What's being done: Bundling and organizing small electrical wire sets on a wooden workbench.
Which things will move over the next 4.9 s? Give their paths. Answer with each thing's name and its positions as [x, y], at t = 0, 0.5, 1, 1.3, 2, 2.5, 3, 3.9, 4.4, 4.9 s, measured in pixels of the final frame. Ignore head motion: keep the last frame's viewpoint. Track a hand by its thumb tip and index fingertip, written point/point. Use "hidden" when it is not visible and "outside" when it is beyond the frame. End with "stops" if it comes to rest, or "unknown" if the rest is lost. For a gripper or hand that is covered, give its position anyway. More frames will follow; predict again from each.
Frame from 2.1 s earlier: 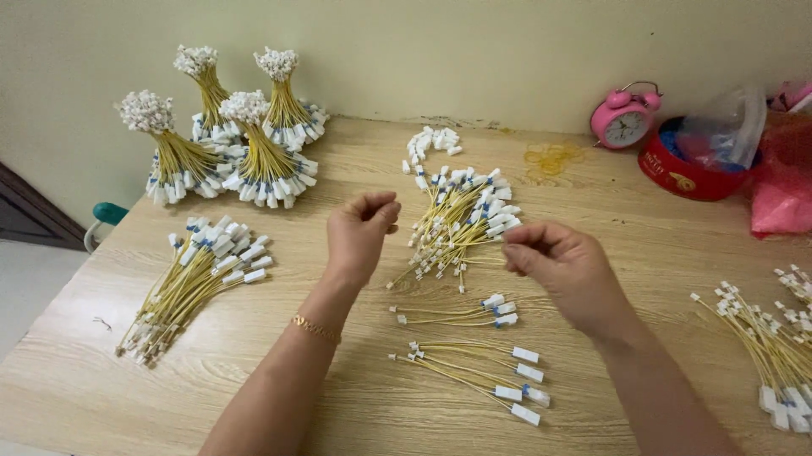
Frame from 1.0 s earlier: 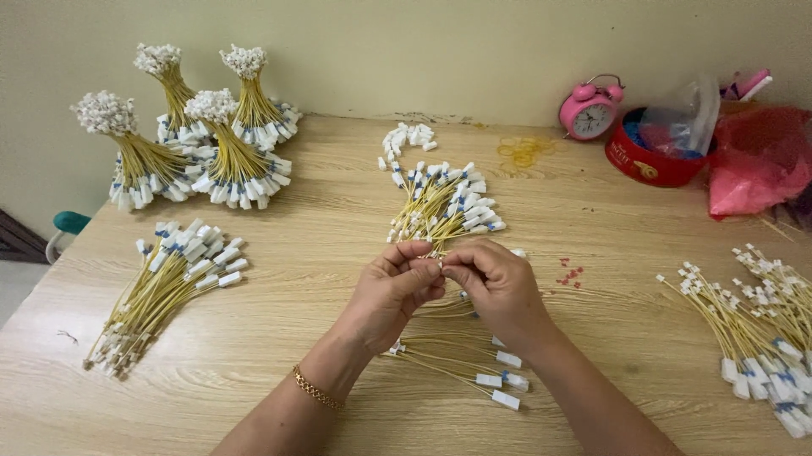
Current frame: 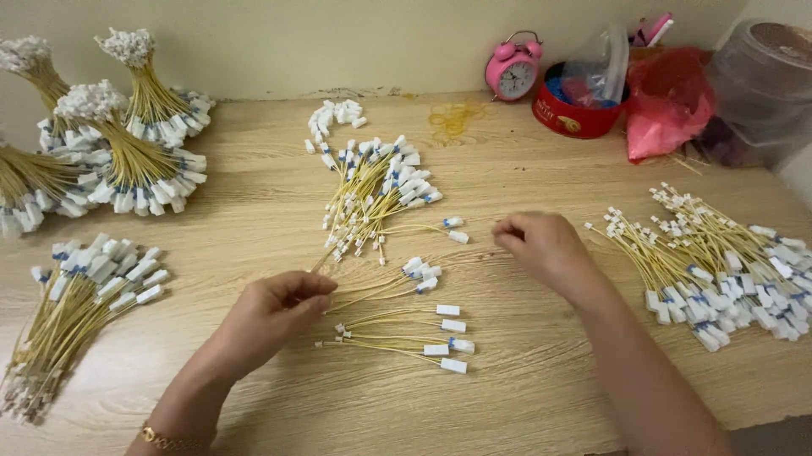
yellow wire with white connectors: hidden hidden hidden hidden [343, 199] [364, 231] [373, 264] [379, 275] [374, 297] [377, 321]
left hand: [323, 297]/[333, 281] [302, 236]/[301, 228] [336, 241]/[313, 242] [326, 239]/[310, 240] [317, 211]/[314, 216] [333, 227]/[336, 221] [348, 244]/[351, 231] [353, 254]/[351, 224] [315, 299]/[321, 287] [307, 259]/[308, 251]
right hand: [493, 235]/[492, 229] [483, 255]/[488, 255] [487, 248]/[483, 238] [486, 240]/[482, 232] [475, 245]/[472, 237] [358, 244]/[356, 235] [363, 254]/[358, 247] [371, 257]/[363, 253] [488, 224]/[485, 220] [475, 261]/[480, 261]

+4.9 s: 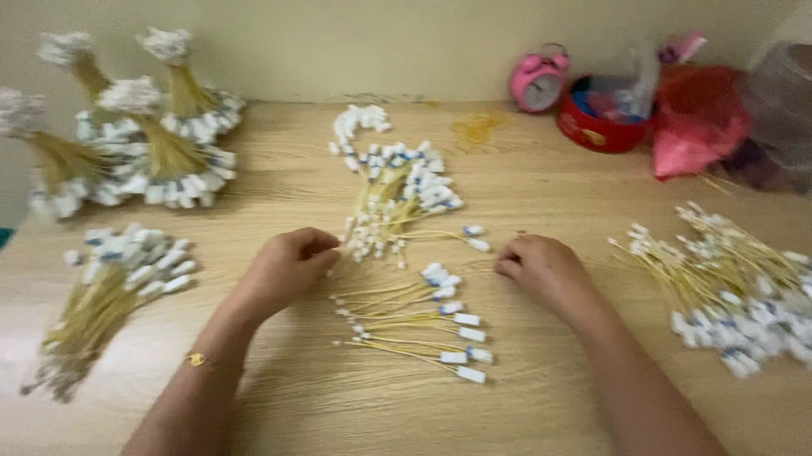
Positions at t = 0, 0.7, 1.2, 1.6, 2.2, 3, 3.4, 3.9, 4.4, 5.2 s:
yellow wire with white connectors: hidden [372, 183] [373, 175] [392, 219] [394, 253] [405, 269] [401, 283] [398, 303] [398, 303] hidden
yellow wire with white connectors: hidden hidden hidden hidden hidden hidden hidden hidden [408, 198] [392, 223]
left hand: [334, 255]/[334, 247] [362, 198]/[350, 191] [342, 177]/[340, 177] [348, 222]/[356, 213] [369, 238]/[367, 218] [379, 251]/[379, 222] [366, 270]/[369, 244] [361, 250]/[361, 240] [424, 220]/[396, 214] [347, 223]/[357, 221]
right hand: [498, 267]/[503, 267] [504, 241]/[501, 234] [482, 235]/[475, 232] [396, 230]/[389, 223] [380, 243]/[377, 234] [399, 254]/[393, 250] [402, 259]/[395, 253] [514, 254]/[518, 253] [511, 242]/[514, 242] [401, 238]/[393, 235]

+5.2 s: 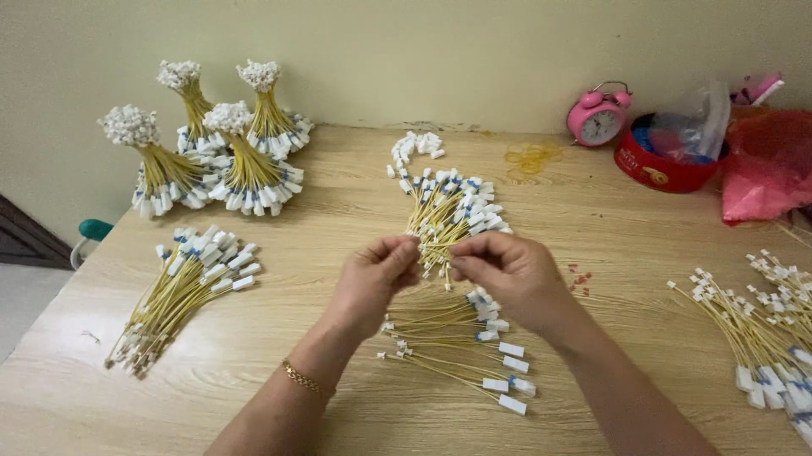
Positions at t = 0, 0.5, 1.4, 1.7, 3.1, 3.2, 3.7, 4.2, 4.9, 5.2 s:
yellow wire with white connectors: [447, 247] [443, 282] [450, 299] [449, 299] [455, 305] [456, 305] [455, 306] [453, 306] [446, 306] [452, 339]
left hand: [405, 244]/[414, 243] [417, 261]/[421, 260] [424, 269]/[424, 253] [426, 272]/[426, 253] [426, 271]/[428, 250] [426, 271]/[429, 250] [432, 275]/[433, 253] [426, 272]/[427, 249] [407, 296]/[413, 282] [384, 247]/[374, 238]
right hand: [458, 261]/[449, 258] [433, 276]/[433, 268] [439, 278]/[440, 273] [438, 279]/[439, 272] [450, 277]/[452, 271] [448, 282]/[450, 271] [443, 288]/[440, 276] [445, 287]/[438, 279] [443, 297]/[435, 292] [560, 269]/[555, 256]

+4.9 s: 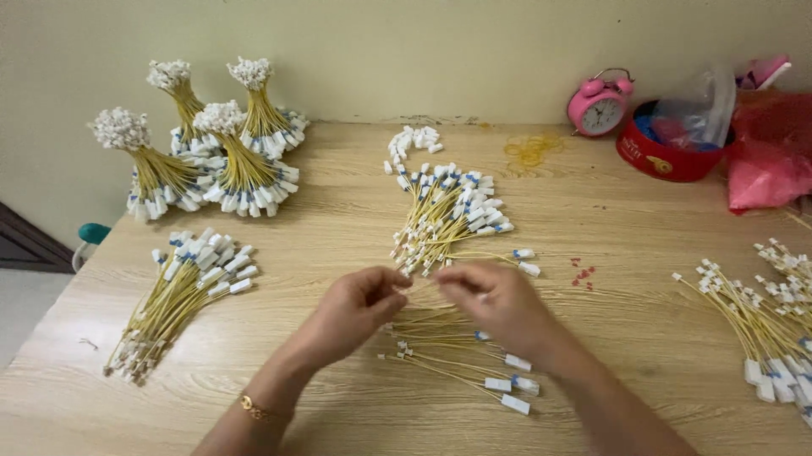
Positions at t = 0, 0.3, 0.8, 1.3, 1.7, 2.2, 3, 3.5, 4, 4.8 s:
yellow wire with white connectors: [447, 304] [453, 338] [453, 338] [453, 338] [453, 338] [453, 338] hidden hidden hidden hidden
yellow wire with white connectors: hidden hidden [407, 205] [459, 253] [461, 259] [456, 257] [451, 288] [455, 291] [455, 295] [468, 313]
left hand: [406, 296]/[412, 280] [382, 245]/[372, 235] [376, 201]/[374, 201] [417, 246]/[415, 245] [416, 252]/[418, 251] [417, 263]/[422, 261] [426, 269]/[426, 254] [432, 271]/[433, 257] [433, 275]/[435, 260] [416, 301]/[423, 291]
right hand: [442, 296]/[434, 290] [563, 264]/[558, 250] [582, 277]/[584, 267] [587, 281]/[578, 272] [551, 308]/[553, 302] [492, 269]/[488, 267] [447, 277]/[446, 268] [448, 275]/[447, 266] [446, 281]/[445, 274] [552, 273]/[551, 266]

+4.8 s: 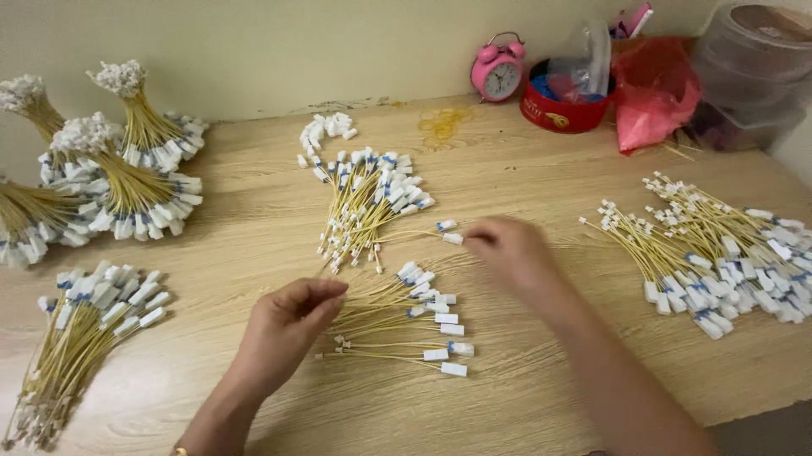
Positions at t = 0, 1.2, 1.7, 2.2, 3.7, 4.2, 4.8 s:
yellow wire with white connectors: [393, 299] [385, 317] hidden hidden hidden hidden hidden
yellow wire with white connectors: hidden [378, 241] [361, 280] [366, 288] [382, 307] [382, 307] hidden
left hand: [337, 299]/[344, 287] [327, 244]/[327, 242] [321, 263]/[335, 273] [330, 269]/[344, 275] [346, 255]/[343, 248] [342, 240]/[343, 236] [299, 229]/[296, 227]
right hand: [466, 243]/[465, 236] [458, 247]/[449, 238] [347, 280]/[344, 269] [341, 279]/[336, 270] [513, 237]/[512, 226] [504, 246]/[505, 241] [493, 246]/[505, 244]

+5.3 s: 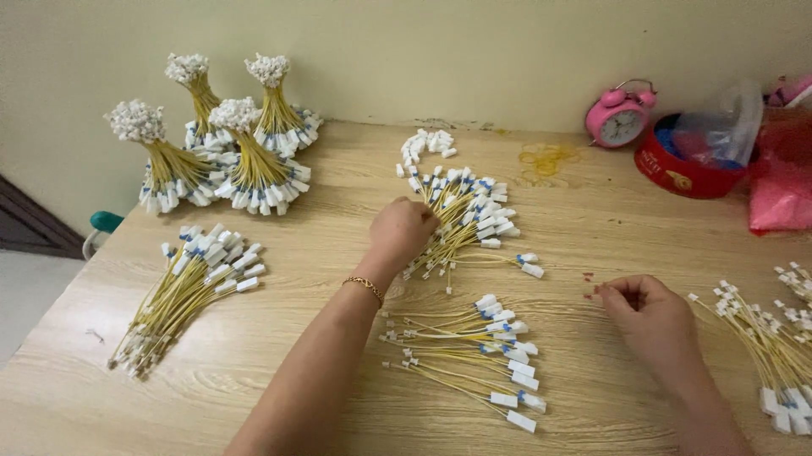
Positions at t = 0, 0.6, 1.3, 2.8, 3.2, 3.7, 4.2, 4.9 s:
yellow wire with white connectors: [453, 209] [466, 200] [479, 286] [470, 318] [467, 324] [466, 327] hidden hidden
yellow wire with white connectors: hidden hidden hidden hidden hidden hidden [429, 222] [411, 201]
left hand: [438, 219]/[429, 221] [422, 217]/[422, 216] [446, 275]/[453, 267] [451, 297]/[457, 278] [409, 318]/[417, 309] [395, 249]/[391, 240] [410, 229]/[397, 243] [375, 203]/[374, 211]
right hand: [605, 294]/[609, 295] [592, 285]/[584, 282] [473, 289]/[469, 279] [469, 300]/[463, 298] [605, 291]/[605, 284] [588, 294]/[597, 292] [605, 279]/[604, 283] [614, 272]/[608, 269]

